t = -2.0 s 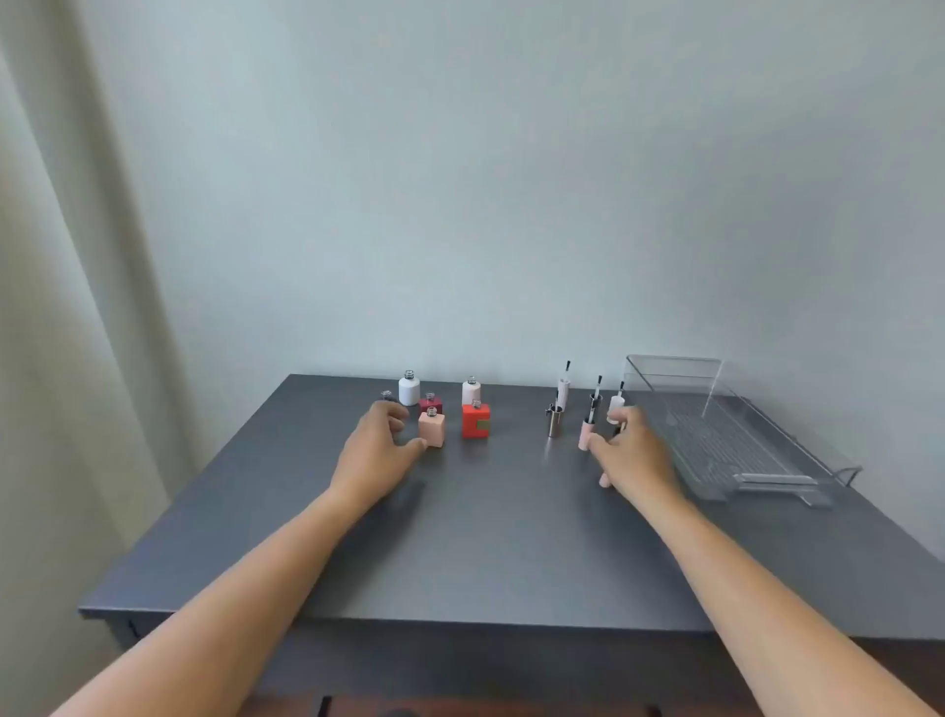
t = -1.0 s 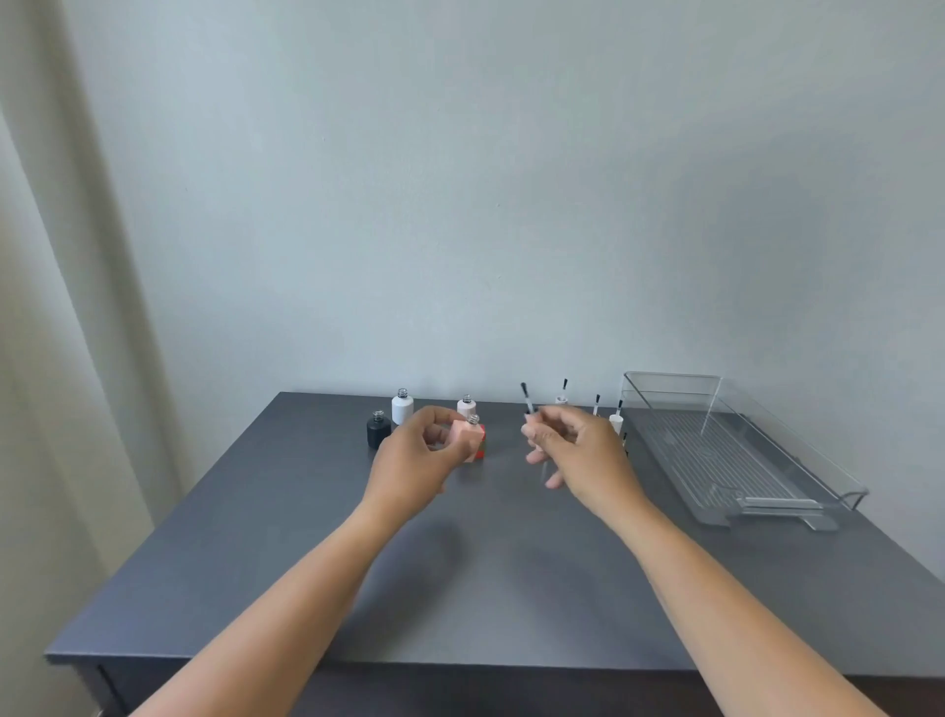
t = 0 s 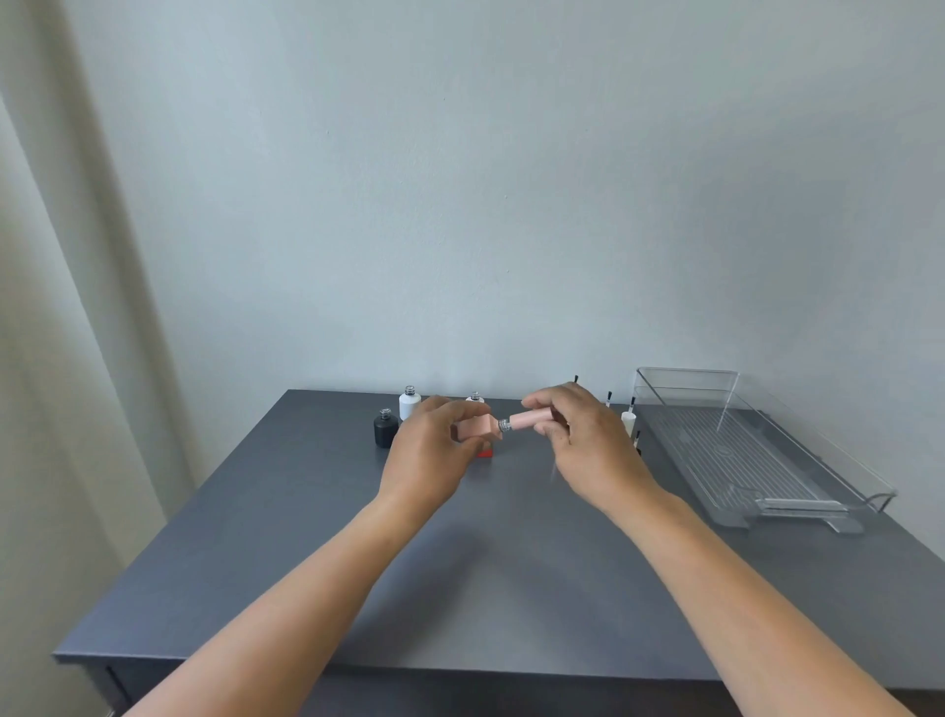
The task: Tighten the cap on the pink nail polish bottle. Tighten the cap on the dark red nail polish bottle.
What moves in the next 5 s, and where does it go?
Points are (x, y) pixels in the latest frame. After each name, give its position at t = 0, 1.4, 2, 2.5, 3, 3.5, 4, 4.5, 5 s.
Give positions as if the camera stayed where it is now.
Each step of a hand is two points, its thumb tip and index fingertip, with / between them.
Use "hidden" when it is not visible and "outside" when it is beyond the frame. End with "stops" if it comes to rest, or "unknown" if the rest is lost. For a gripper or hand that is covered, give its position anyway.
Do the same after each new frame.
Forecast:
pink square nail polish bottle: (477, 429) (478, 426) (479, 425) (486, 428) (495, 439) (493, 463) (494, 476) stops
pink brush cap: (530, 418) (520, 420) (522, 423) (521, 426) (529, 442) (525, 467) (495, 444) stops
left hand: (487, 437)/(490, 408) (488, 437)/(493, 416) (490, 435)/(496, 415) (492, 441)/(499, 418) (497, 441)/(498, 428) (500, 466)/(497, 452) (489, 483)/(485, 464) stops
right hand: (547, 424)/(525, 406) (531, 423)/(533, 417) (527, 435)/(535, 406) (532, 418)/(535, 415) (531, 438)/(530, 449) (523, 462)/(522, 476) (575, 444)/(577, 431) (559, 442)/(559, 449) (559, 443)/(560, 454)

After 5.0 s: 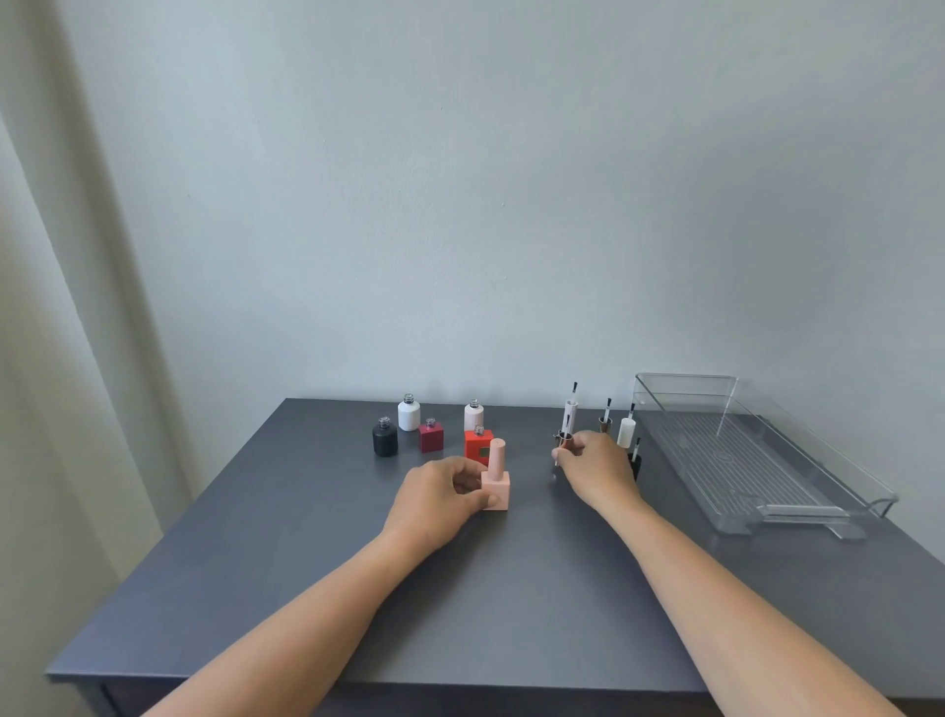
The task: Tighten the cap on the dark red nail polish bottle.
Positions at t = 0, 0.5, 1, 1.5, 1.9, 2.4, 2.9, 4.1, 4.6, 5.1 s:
dark red nail polish bottle: (431, 438) (431, 438) (436, 436) (454, 408) (457, 411) (469, 410) (483, 415) stops
rose gold brush cap: (561, 446) (555, 427) (550, 412) (541, 386) (525, 400) (516, 401) (524, 410) (516, 414) stops
left hand: (489, 499)/(486, 477) (427, 428)/(423, 415) (426, 441)/(425, 434) (462, 415)/(456, 402) (465, 420)/(467, 405) (480, 421)/(484, 396) (492, 427)/(497, 408) stops
right hand: (558, 451)/(560, 461) (556, 433)/(544, 434) (559, 421)/(549, 412) (558, 379)/(549, 376) (542, 389)/(532, 386) (528, 405)/(526, 382) (536, 373)/(550, 430) (529, 405)/(525, 412) (518, 425)/(518, 406) (516, 423)/(507, 409)

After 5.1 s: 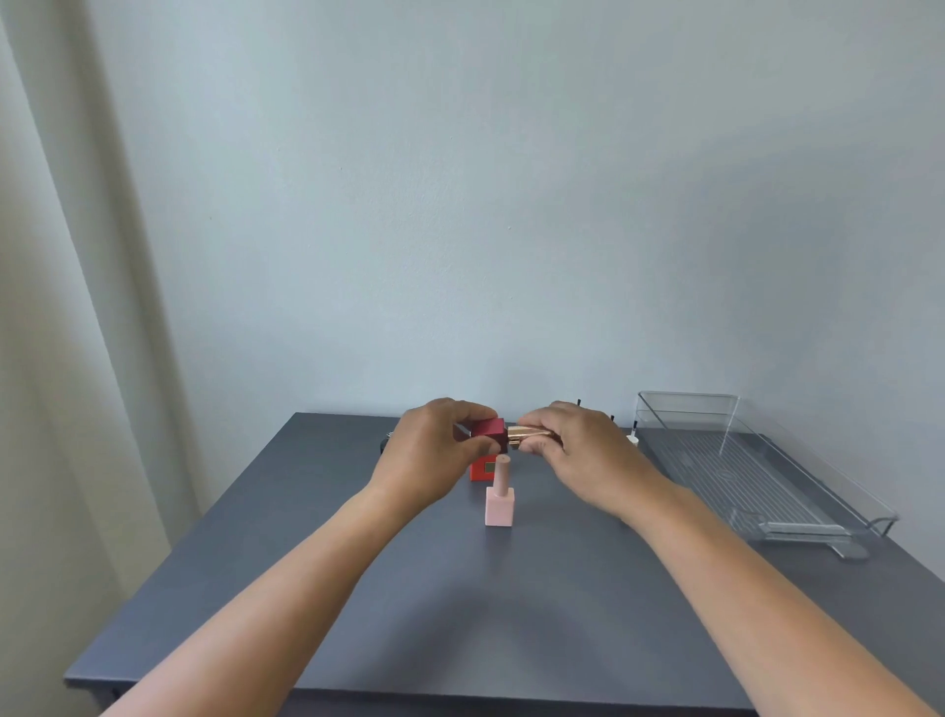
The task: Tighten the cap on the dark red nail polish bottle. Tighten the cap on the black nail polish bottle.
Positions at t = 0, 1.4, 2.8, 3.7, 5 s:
dark red nail polish bottle: (489, 433) (464, 455) (455, 512) stops
rose gold brush cap: (526, 435) (481, 426) (456, 479) stops
black round nail polish bottle: (384, 444) hidden hidden (400, 423) (462, 412)
black brush cap: hidden (630, 495) (611, 469) (551, 428) (506, 395)
left hand: (495, 441)/(500, 420) (465, 463)/(463, 448) (433, 471)/(419, 452) (414, 433)/(402, 415) (476, 428)/(464, 398)
right hand: (522, 438)/(513, 425) (543, 410)/(532, 399) (603, 474)/(610, 473) (550, 436)/(547, 430) (516, 398)/(509, 377)

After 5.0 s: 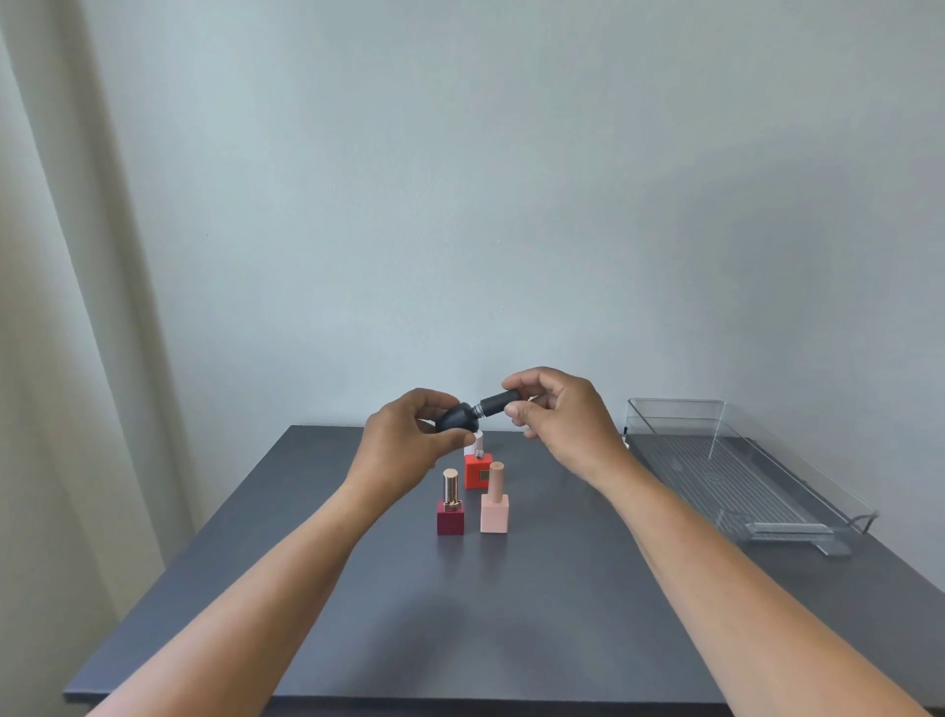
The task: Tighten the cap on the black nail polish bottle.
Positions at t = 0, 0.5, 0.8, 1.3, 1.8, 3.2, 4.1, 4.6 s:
black round nail polish bottle: (456, 420) (468, 423) (462, 422) (463, 420) (466, 423) (465, 425) (463, 420) (413, 476)
black brush cap: (499, 402) (502, 412) (499, 409) (498, 411) (500, 417) (504, 416) (496, 406) (413, 444)
left hand: (470, 436)/(458, 407) (479, 439)/(471, 411) (477, 438)/(467, 411) (475, 437)/(467, 410) (477, 441)/(471, 411) (477, 440)/(471, 408) (476, 433)/(469, 412) (423, 481)/(413, 466)
right hand: (509, 406)/(502, 386) (506, 377)/(528, 429) (499, 412)/(505, 379) (500, 380)/(515, 422) (505, 389)/(518, 428) (502, 425)/(496, 407) (507, 402)/(503, 396) (598, 444)/(601, 452)

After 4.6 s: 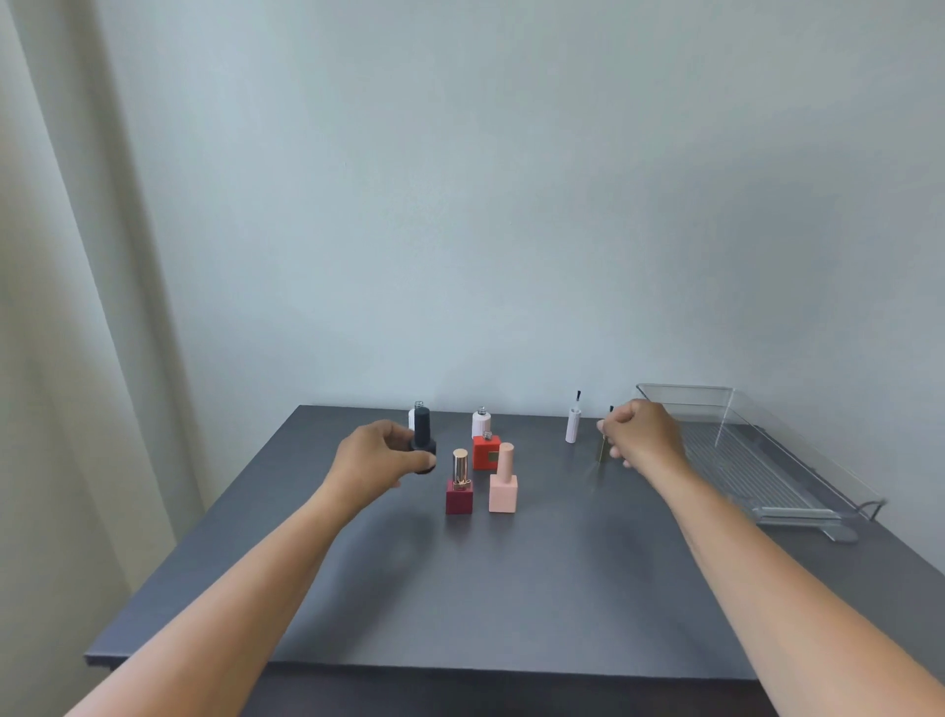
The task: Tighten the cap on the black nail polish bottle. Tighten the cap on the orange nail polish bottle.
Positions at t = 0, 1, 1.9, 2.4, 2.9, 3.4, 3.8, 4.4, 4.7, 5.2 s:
black round nail polish bottle: (422, 455) (420, 484) stops
black brush cap: (422, 423) (420, 455) stops
orange square nail polish bottle: (486, 452) (486, 452) (486, 452) (490, 379) (484, 371) (473, 373) (487, 378) (495, 389) stops
gold brush cap: (604, 448) (597, 434) (566, 421) (554, 369) (543, 362) (542, 364) (534, 373) (537, 382) stops
left hand: (432, 460)/(422, 445) (437, 447)/(425, 413) (484, 456)/(472, 445) (484, 388)/(478, 374) (491, 378)/(482, 359) (487, 382)/(483, 364) (501, 387)/(501, 368) (507, 400)/(510, 380) stops
right hand: (606, 427)/(609, 435) (590, 435)/(593, 451) (554, 428)/(559, 438) (560, 376)/(551, 364) (552, 365)/(539, 356) (551, 363)/(538, 353) (546, 371)/(535, 349) (534, 372)/(554, 355) (550, 355)/(561, 409) (553, 378)/(551, 375)

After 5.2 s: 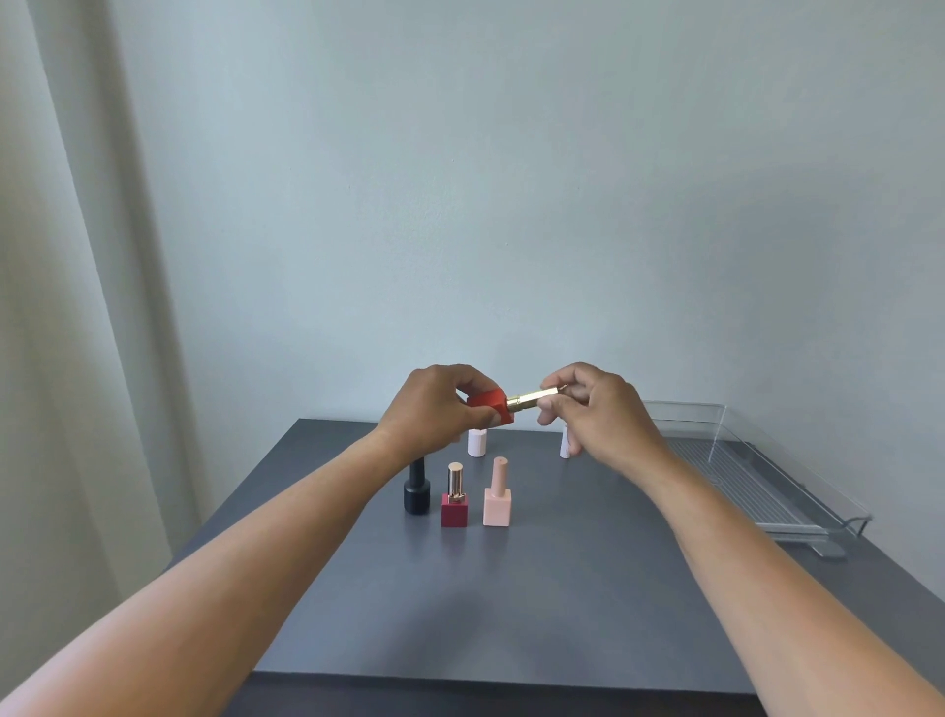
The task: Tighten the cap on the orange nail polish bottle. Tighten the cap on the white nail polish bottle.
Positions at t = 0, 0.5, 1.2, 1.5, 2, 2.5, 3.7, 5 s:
orange square nail polish bottle: (492, 407) (500, 413) (498, 415) (521, 424) (531, 489) stops
gold brush cap: (532, 398) (532, 392) (525, 387) (543, 396) (541, 455) stops
white round nail polish bottle: (417, 438) (417, 438) (417, 438) (417, 438) (417, 438) (419, 427) (447, 405) (471, 404)
white brush cap: (619, 448) (619, 448) (619, 448) (619, 448) (619, 448) (619, 448) (618, 453) (536, 382)
left hand: (503, 418)/(508, 397) (505, 414)/(513, 402) (504, 422)/(500, 408) (439, 386)/(442, 388) (421, 439)/(397, 416) (426, 436)/(412, 430) (458, 416)/(449, 399) (486, 418)/(490, 391)
right hand: (545, 394)/(544, 391) (541, 375)/(529, 378) (529, 361)/(523, 374) (540, 375)/(536, 386) (528, 442)/(533, 457) (520, 445)/(528, 450) (616, 450)/(614, 466) (541, 380)/(527, 369)

